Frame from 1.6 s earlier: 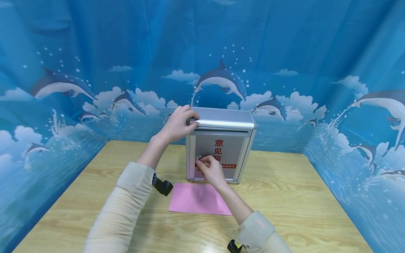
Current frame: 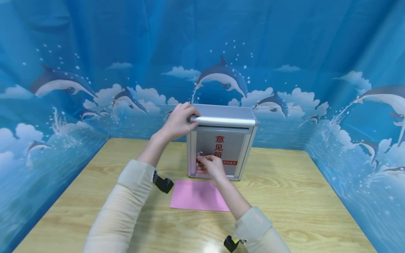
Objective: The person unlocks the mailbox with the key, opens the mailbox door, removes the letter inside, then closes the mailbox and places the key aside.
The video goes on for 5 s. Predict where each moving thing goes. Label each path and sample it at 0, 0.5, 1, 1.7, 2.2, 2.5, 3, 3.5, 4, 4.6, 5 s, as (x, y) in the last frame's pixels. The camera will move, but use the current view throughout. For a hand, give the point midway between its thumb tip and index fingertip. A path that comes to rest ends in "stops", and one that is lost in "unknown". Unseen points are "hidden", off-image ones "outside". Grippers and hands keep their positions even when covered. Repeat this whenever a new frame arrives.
small key with black head: (199, 155) (199, 156) (199, 157) (200, 157) (201, 156) (201, 154) (201, 154) (200, 157) (209, 172) (242, 188) (245, 196)
right hand: (198, 158) (196, 159) (195, 160) (198, 162) (197, 161) (197, 158) (197, 159) (197, 161) (208, 173) (241, 190) (247, 198)

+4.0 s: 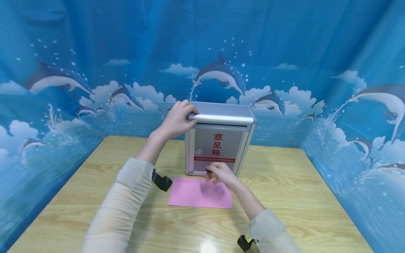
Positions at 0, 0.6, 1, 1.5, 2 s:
small key with black head: (208, 170) (239, 185) (243, 193) (239, 197) (238, 198)
right hand: (206, 171) (238, 188) (245, 195) (241, 199) (240, 196)

